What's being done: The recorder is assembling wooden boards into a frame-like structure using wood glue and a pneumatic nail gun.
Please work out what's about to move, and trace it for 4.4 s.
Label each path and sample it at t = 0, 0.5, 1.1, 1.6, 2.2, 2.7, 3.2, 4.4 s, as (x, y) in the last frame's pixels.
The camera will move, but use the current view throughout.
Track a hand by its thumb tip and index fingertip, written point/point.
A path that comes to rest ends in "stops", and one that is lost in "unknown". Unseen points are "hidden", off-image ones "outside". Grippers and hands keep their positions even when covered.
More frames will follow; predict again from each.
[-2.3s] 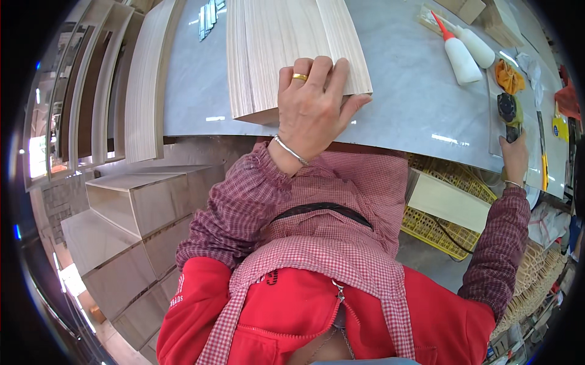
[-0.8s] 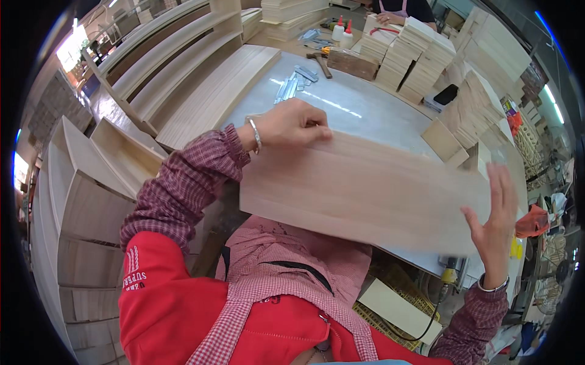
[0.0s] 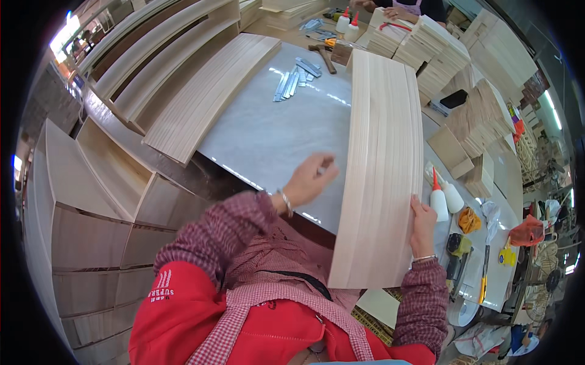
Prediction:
long wooden board with end piece: (384, 151) (361, 142) (348, 137) (351, 137) (358, 143) (358, 143) (358, 143) (349, 158)
small rectangular wooden panel: (450, 151) (450, 151) (450, 151) (454, 151) (451, 198) (403, 210) (384, 227) (413, 246)
left hand: (333, 169)/(332, 161) (317, 164)/(321, 163) (293, 173)/(293, 167) (290, 187)/(291, 174) (318, 211)/(319, 187) (378, 232)/(388, 203) (349, 216)/(353, 205) (310, 185)/(299, 171)
right hand: (415, 197)/(409, 207) (388, 170)/(381, 178) (463, 185)/(461, 185) (458, 172)/(461, 169) (443, 228)/(450, 227) (404, 237)/(404, 238) (427, 244)/(421, 238) (424, 272)/(428, 266)

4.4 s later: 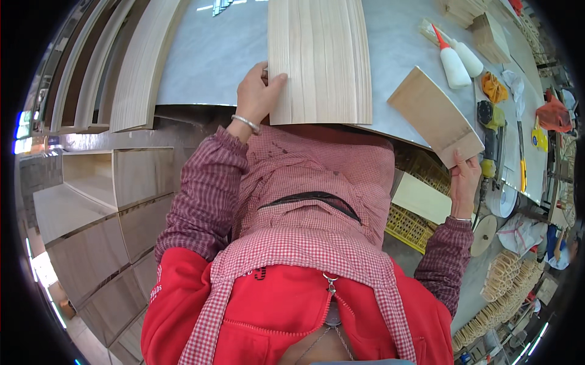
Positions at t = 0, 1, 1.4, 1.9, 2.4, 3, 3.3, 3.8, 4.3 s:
long wooden board with end piece: (317, 32) (323, 21) (324, 25) (327, 25) (331, 26) (334, 28) (337, 32) (348, 38) (345, 35)
small rectangular wooden panel: (435, 117) (325, 100) (323, 102) (324, 102) (327, 103) (329, 102) (337, 103) (347, 105) (344, 105)
left hand: (281, 77)/(265, 68) (259, 28)/(259, 26) (263, 32)/(262, 29) (266, 33)/(265, 30) (268, 34)/(266, 31) (271, 35)/(270, 32) (270, 56)/(260, 39) (294, 100)/(289, 78) (289, 97)/(284, 80)
right hand: (458, 150)/(459, 141) (372, 102)/(373, 98) (371, 108)/(367, 95) (369, 111)/(368, 98) (370, 111)/(371, 100) (374, 112)/(375, 98) (399, 107)/(404, 93) (406, 107)/(409, 100) (406, 107)/(409, 100)

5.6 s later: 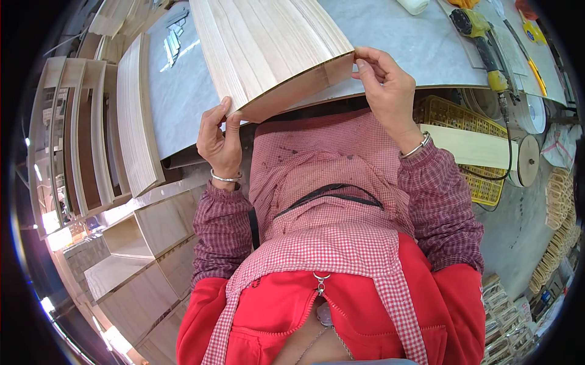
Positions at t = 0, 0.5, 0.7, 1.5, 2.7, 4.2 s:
long wooden board with end piece: (259, 26) (255, 24) (256, 22) (254, 28) (248, 19) (268, 4)
small rectangular wooden panel: (294, 89) (293, 90) (293, 88) (289, 93) (302, 88) (308, 87)
left hand: (240, 114)/(230, 103) (238, 114)/(227, 104) (239, 114)/(227, 104) (237, 116)/(226, 106) (277, 93)/(278, 70) (275, 94)/(276, 69)
right hand: (359, 66)/(357, 54) (354, 66)/(353, 53) (347, 62)/(349, 51) (348, 62)/(334, 48) (345, 65)/(329, 55) (344, 70)/(348, 56)

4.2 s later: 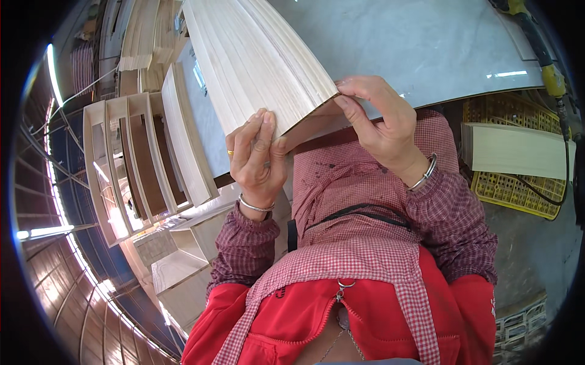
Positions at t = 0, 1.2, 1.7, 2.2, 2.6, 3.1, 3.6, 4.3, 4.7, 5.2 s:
long wooden board with end piece: (249, 46) (240, 59) (239, 69) (243, 64) (244, 61) (244, 53) (248, 66) (238, 75) (245, 76) (253, 82)
small rectangular wooden panel: (313, 124) (305, 128) (303, 133) (312, 125) (316, 120) (315, 116) (310, 119) (309, 118) (313, 116) (315, 119)
yellow pneumatic nail gun: (533, 32) (533, 32) (533, 32) (533, 32) (533, 32) (533, 32) (504, 6) (425, 89) (342, 142) (303, 144)
right hand: (343, 103)/(340, 88) (341, 101)/(326, 80) (337, 107)/(318, 100) (351, 106)/(339, 83) (357, 107)/(344, 88) (357, 102)/(344, 82) unknown

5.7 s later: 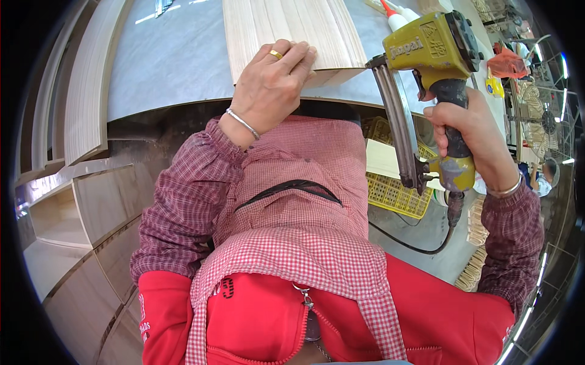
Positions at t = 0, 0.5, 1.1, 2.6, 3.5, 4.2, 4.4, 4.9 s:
long wooden board with end piece: (291, 14) (289, 11) (297, 14) (313, 6) (313, 6) (312, 1) (312, 3) outside
yellow pneumatic nail gun: (436, 78) (413, 65) (416, 66) (409, 62) (417, 69) (420, 68) (420, 69) (401, 61)
left hand: (304, 67)/(309, 52) (309, 62)/(315, 53) (315, 60)/(320, 56) (291, 68)/(296, 51) (297, 67)/(290, 69) (291, 49)/(290, 63) (296, 44)/(295, 60) (306, 43)/(300, 57)
right hand: (433, 112)/(434, 118) (417, 108)/(420, 118) (421, 112)/(421, 119) (416, 108)/(409, 105) (420, 111)/(411, 98) (421, 111)/(420, 102) (422, 113)/(416, 100) (408, 112)/(403, 108)

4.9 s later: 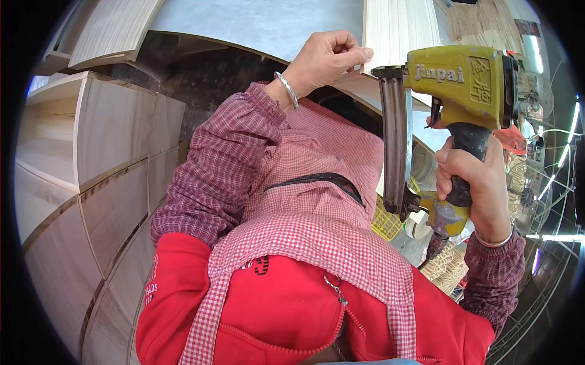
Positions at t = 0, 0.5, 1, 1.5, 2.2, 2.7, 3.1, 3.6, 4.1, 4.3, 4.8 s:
long wooden board with end piece: (400, 20) (400, 16) (404, 17) (390, 18) outside outside outside (373, 8) (382, 18) stops
small rectangular wooden panel: (370, 88) (368, 86) (372, 83) (369, 93) (374, 103) (372, 97) (458, 107) (354, 112) (356, 95) stops
yellow pneumatic nail gun: (457, 117) (453, 113) (458, 111) (482, 146) (458, 141) (459, 135) (465, 139) (472, 142) stops
left hand: (371, 55)/(358, 63) (374, 55)/(360, 61) (379, 53)/(365, 58) (344, 42)/(332, 53) (424, 40)/(412, 26) (415, 11)/(411, 7) outside (313, 11)/outside (279, 5)/outside (205, 30)/(201, 28) (115, 61)/(121, 69)
right hand: (444, 155)/(439, 150) (441, 155)/(438, 153) (443, 152)/(440, 149) (471, 162)/(469, 163) (446, 150)/(462, 143) (451, 141)/(466, 141) (460, 142)/(461, 143) (455, 121)/(452, 128) (454, 114)/(450, 112) (437, 117)/(433, 116) (434, 121)/(430, 118)

